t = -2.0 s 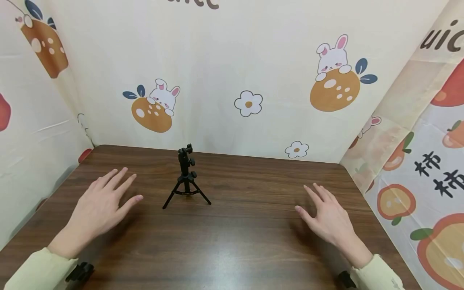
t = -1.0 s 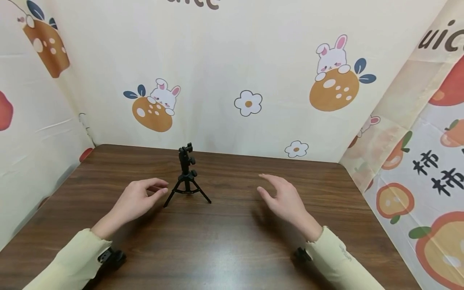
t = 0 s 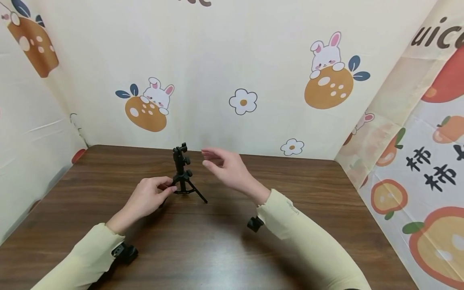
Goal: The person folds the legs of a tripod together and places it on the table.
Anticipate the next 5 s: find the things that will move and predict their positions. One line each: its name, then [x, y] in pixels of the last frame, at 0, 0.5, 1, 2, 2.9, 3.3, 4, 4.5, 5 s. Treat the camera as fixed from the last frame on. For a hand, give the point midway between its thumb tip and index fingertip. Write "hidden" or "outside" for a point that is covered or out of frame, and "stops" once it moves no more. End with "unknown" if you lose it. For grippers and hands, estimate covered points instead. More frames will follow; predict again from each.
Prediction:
right hand: [201, 157] [175, 150] [174, 155] [182, 153] [190, 190] [186, 191] [184, 193] [184, 194] [192, 191]

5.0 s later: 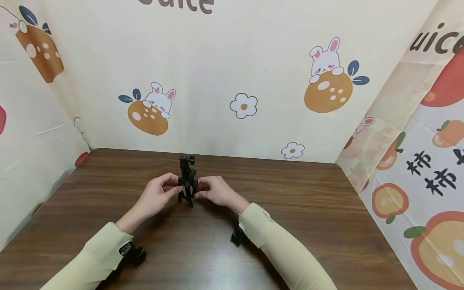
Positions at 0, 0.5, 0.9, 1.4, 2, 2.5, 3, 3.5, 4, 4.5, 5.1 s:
black mini tripod: [187, 180] [187, 183] [185, 186] [184, 185] [186, 184] [188, 183] [188, 184] [188, 184] [188, 184] [189, 185] [198, 180]
left hand: [180, 187] [183, 198] [184, 196] [184, 196] [180, 194] [184, 195] [185, 200] [186, 201] [185, 205] [185, 209] [180, 201]
right hand: [193, 194] [196, 201] [189, 197] [187, 200] [189, 200] [192, 201] [187, 200] [189, 203] [192, 191] [192, 166] [210, 160]

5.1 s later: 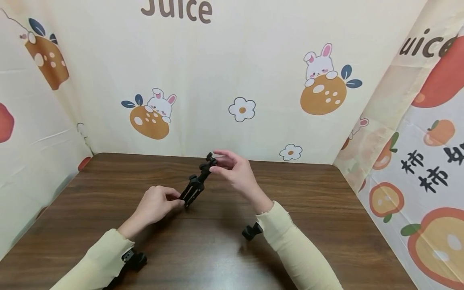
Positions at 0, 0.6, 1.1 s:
black mini tripod: [198, 181] [207, 186] [218, 191]
left hand: [181, 202] [180, 190] [191, 192]
right hand: [210, 161] [235, 176] [246, 189]

